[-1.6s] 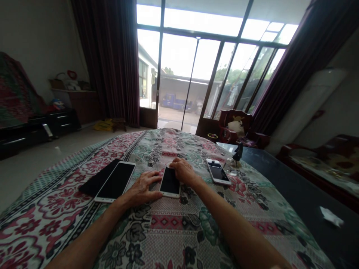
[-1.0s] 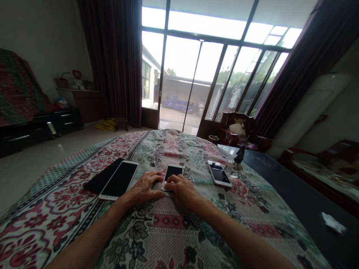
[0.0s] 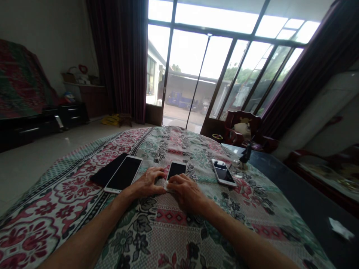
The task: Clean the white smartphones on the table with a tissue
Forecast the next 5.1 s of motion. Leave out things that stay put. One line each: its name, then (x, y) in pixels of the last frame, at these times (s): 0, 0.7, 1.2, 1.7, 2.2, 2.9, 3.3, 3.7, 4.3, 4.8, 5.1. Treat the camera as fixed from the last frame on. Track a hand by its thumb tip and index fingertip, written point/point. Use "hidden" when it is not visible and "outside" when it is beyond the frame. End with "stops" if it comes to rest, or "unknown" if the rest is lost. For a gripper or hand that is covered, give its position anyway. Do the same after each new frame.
small white tissue wad: (165, 185) (168, 186) (174, 188) (181, 187) (180, 178) (183, 161) (178, 168) (171, 182) (174, 172) (172, 160) (171, 168)
right hand: (173, 191)/(165, 191) (176, 191)/(168, 192) (185, 191)/(175, 194) (191, 189)/(182, 195) (188, 183)/(180, 184) (185, 163)/(182, 166) (183, 173)/(178, 173) (175, 188)/(171, 188) (175, 174)/(171, 175) (175, 164)/(171, 166) (173, 173)/(168, 173)

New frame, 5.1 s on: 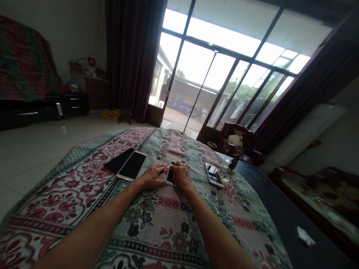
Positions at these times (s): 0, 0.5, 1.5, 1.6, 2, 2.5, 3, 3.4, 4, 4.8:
small white tissue wad: (171, 166) (169, 179) (170, 171) (170, 170) (170, 167) (169, 179) (180, 170) (182, 163) (182, 167) (180, 177)
right hand: (173, 170)/(168, 170) (171, 184)/(167, 183) (176, 163)/(172, 164) (176, 162)/(172, 163) (174, 171)/(169, 170) (173, 184)/(168, 183) (184, 173)/(178, 172) (184, 165)/(179, 166) (184, 170)/(179, 169) (184, 182)/(177, 178)

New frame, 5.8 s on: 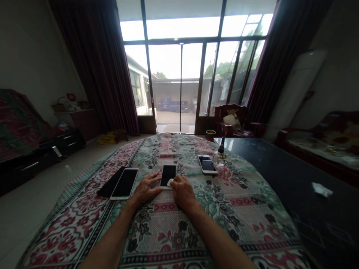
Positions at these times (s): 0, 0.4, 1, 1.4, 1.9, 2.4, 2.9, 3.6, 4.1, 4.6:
small white tissue wad: (171, 182) (162, 185) (167, 184) (162, 183) (170, 182) (162, 184) (171, 181) (164, 173) (169, 169) (173, 166)
right hand: (174, 186)/(169, 186) (164, 189)/(162, 190) (169, 185)/(166, 187) (164, 188)/(161, 188) (173, 184)/(169, 186) (164, 189)/(160, 188) (174, 186)/(169, 184) (166, 177)/(163, 176) (172, 173)/(169, 173) (175, 167)/(172, 168)

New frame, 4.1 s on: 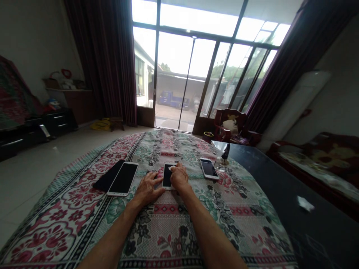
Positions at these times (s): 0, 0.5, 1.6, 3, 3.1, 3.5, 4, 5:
small white tissue wad: (171, 168) (175, 166) hidden (168, 167) (168, 171) (168, 170) (165, 166) (165, 177)
right hand: (173, 173)/(170, 173) (177, 168)/(174, 168) (177, 166)/(173, 166) (173, 170)/(168, 171) (172, 174)/(167, 175) (172, 173)/(167, 174) (168, 169)/(164, 171) (169, 168)/(165, 168)

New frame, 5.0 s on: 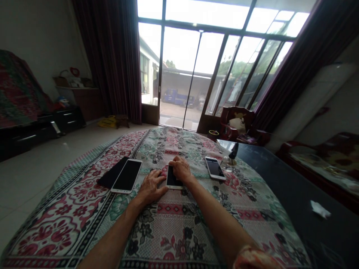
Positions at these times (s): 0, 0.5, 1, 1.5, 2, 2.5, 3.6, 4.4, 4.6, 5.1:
small white tissue wad: (169, 176) (169, 183) (175, 172) (173, 177) (174, 181) (178, 166) (179, 165) (172, 180) (171, 184) (170, 162)
right hand: (174, 167)/(169, 167) (173, 188)/(167, 187) (179, 175)/(172, 173) (178, 181)/(171, 179) (181, 185)/(173, 184) (183, 171)/(177, 170) (182, 167)/(178, 168) (177, 185)/(170, 184) (176, 188)/(170, 187) (175, 164)/(170, 165)

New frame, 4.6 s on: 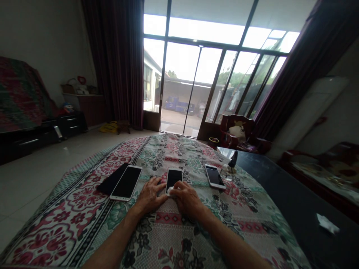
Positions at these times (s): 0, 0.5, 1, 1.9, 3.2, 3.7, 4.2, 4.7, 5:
small white tissue wad: (170, 191) (169, 169) (168, 180) hidden (172, 192) (172, 191) (180, 184) (177, 181) (179, 177)
right hand: (175, 195)/(169, 195) (174, 171)/(169, 172) (172, 184)/(166, 184) (173, 170)/(169, 172) (178, 195)/(171, 197) (178, 195)/(172, 196) (184, 187)/(179, 187) (181, 185)/(175, 184) (183, 182)/(178, 181)

